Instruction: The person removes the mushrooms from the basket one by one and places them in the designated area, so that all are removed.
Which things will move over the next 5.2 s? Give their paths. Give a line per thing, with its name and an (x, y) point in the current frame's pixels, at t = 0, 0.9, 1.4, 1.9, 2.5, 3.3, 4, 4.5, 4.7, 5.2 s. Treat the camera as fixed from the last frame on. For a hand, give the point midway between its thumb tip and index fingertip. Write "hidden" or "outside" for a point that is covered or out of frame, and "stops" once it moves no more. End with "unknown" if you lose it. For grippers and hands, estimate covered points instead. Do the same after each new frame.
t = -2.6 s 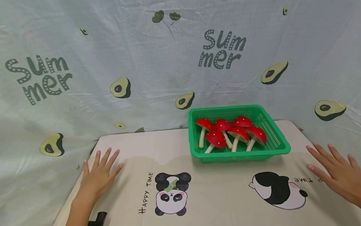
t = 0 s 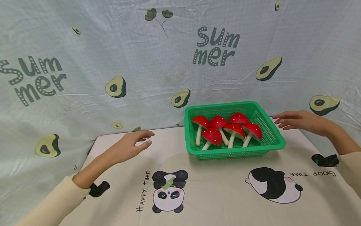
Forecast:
left hand: (151, 139) (175, 128) (188, 121) (195, 120) (207, 119) (213, 118) (215, 125) (214, 132) (214, 134) (216, 137)
right hand: (275, 120) (265, 122) stops

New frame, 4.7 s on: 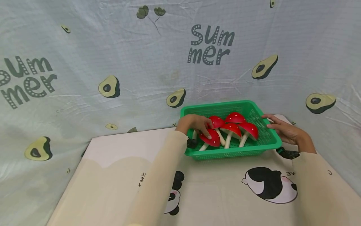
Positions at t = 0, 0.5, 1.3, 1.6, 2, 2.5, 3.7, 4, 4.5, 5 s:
red toy mushroom with white stem: (209, 139) (210, 141) (211, 140) (211, 140) (208, 135) (206, 130) (204, 127) (204, 127) (200, 123) (185, 122)
left hand: (210, 134) (212, 137) (214, 138) (214, 137) (211, 131) (207, 125) (206, 121) (208, 122) (203, 118) (187, 116)

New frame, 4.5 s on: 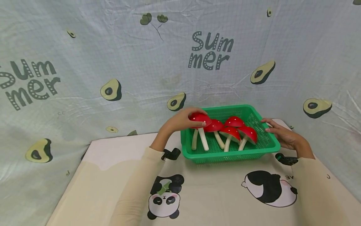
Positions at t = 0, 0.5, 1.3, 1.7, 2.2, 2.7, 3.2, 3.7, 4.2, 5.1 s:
red toy mushroom with white stem: (201, 126) (187, 124) (169, 130) (164, 133) (162, 135) (157, 135) (152, 136) (146, 136) (143, 135) (139, 136)
left hand: (203, 120) (188, 118) (171, 125) (167, 129) (165, 131) (159, 131) (155, 132) (150, 132) (146, 132) (142, 134)

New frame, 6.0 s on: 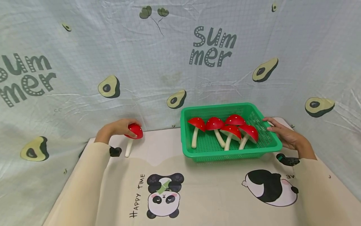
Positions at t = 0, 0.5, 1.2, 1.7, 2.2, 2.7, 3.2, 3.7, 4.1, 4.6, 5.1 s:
left hand: (136, 132) (136, 131) (134, 133) (134, 135) (134, 131) (144, 129) (156, 129) (168, 126) (182, 123) (198, 121) (209, 120)

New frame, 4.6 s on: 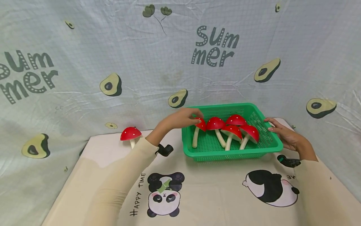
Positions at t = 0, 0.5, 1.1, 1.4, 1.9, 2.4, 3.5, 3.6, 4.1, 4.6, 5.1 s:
red toy mushroom with white stem: (231, 134) (231, 134) (231, 134) (231, 134) (231, 134) (233, 134) (236, 125) (235, 123) (237, 125) (231, 126) (231, 129)
left hand: (199, 120) (210, 120) (225, 121) (230, 125) (238, 128) (238, 130) (239, 119) (239, 117) (239, 118) (235, 122) (235, 125)

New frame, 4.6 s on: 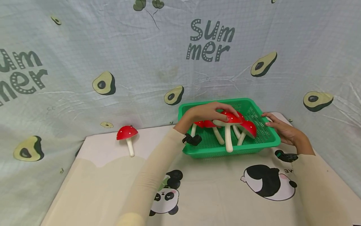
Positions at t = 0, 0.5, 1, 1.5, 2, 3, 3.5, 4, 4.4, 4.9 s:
red toy mushroom with white stem: (228, 122) (228, 126) (226, 123) (224, 124) (222, 124) (194, 126) (179, 128) (165, 132) (157, 131) (153, 132)
left hand: (232, 118) (232, 121) (230, 120) (230, 122) (227, 118) (198, 121) (182, 123) (167, 127) (160, 127) (154, 128)

